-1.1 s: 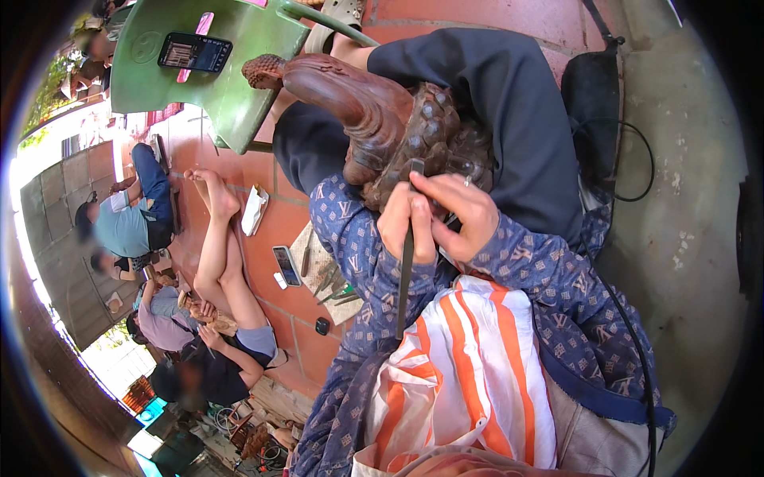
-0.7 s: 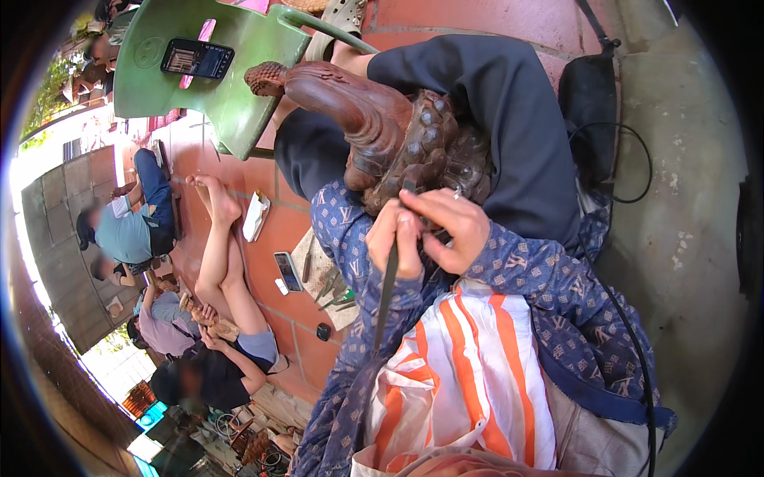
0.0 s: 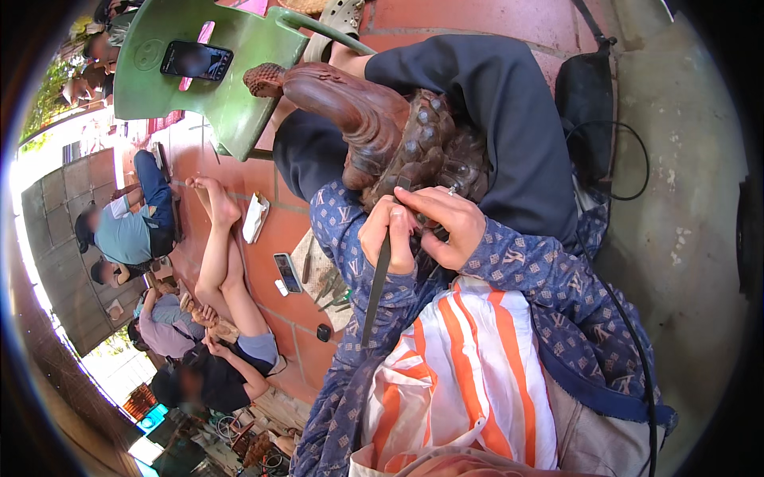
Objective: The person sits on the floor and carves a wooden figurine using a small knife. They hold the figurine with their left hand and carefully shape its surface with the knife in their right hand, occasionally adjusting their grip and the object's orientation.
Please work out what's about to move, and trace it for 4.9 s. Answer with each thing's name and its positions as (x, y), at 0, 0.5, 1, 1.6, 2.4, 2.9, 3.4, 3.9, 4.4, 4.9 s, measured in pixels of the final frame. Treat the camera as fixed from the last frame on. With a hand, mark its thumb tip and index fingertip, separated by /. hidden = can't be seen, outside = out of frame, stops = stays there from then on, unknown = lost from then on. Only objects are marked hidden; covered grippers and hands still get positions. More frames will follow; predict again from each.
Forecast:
flat metal carving knife: (381, 270) (401, 255) (388, 254) (402, 286) (404, 319) (410, 315) (405, 343) (284, 326) (324, 323) (343, 302)
left hand: (393, 206)/(409, 218) (405, 214)/(410, 225) (407, 202)/(414, 217) (425, 233)/(420, 240) (483, 246)/(453, 247) (484, 238)/(457, 236) (481, 250)/(456, 253) (254, 315)/(274, 291) (310, 296)/(337, 303) (356, 279)/(361, 282)
right hand: (429, 227)/(400, 189) (434, 235)/(406, 191) (433, 229)/(408, 184) (425, 237)/(407, 207) (434, 200)/(419, 185) (436, 192)/(423, 176) (435, 208)/(422, 191) (503, 94)/(499, 85) (462, 33)/(472, 26) (442, 31)/(476, 20)

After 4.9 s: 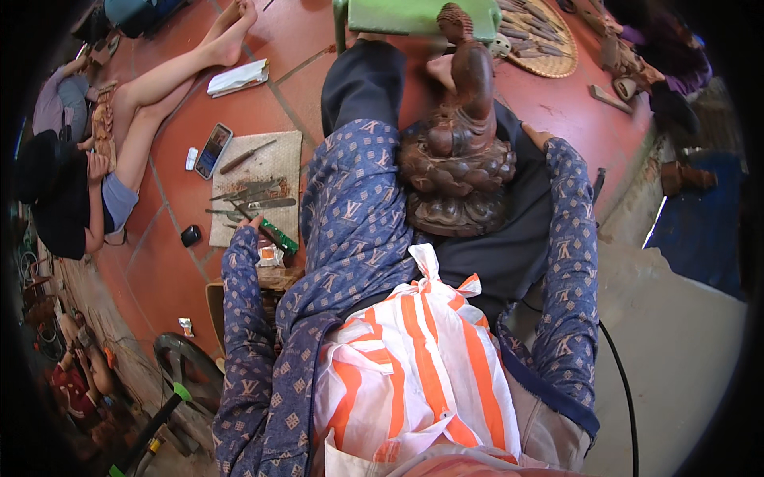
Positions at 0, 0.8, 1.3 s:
flat metal carving knife: (253, 223) (220, 212) (220, 212)
left hand: (260, 212)/(258, 219) (248, 221)/(234, 223) (262, 168)/(248, 161)

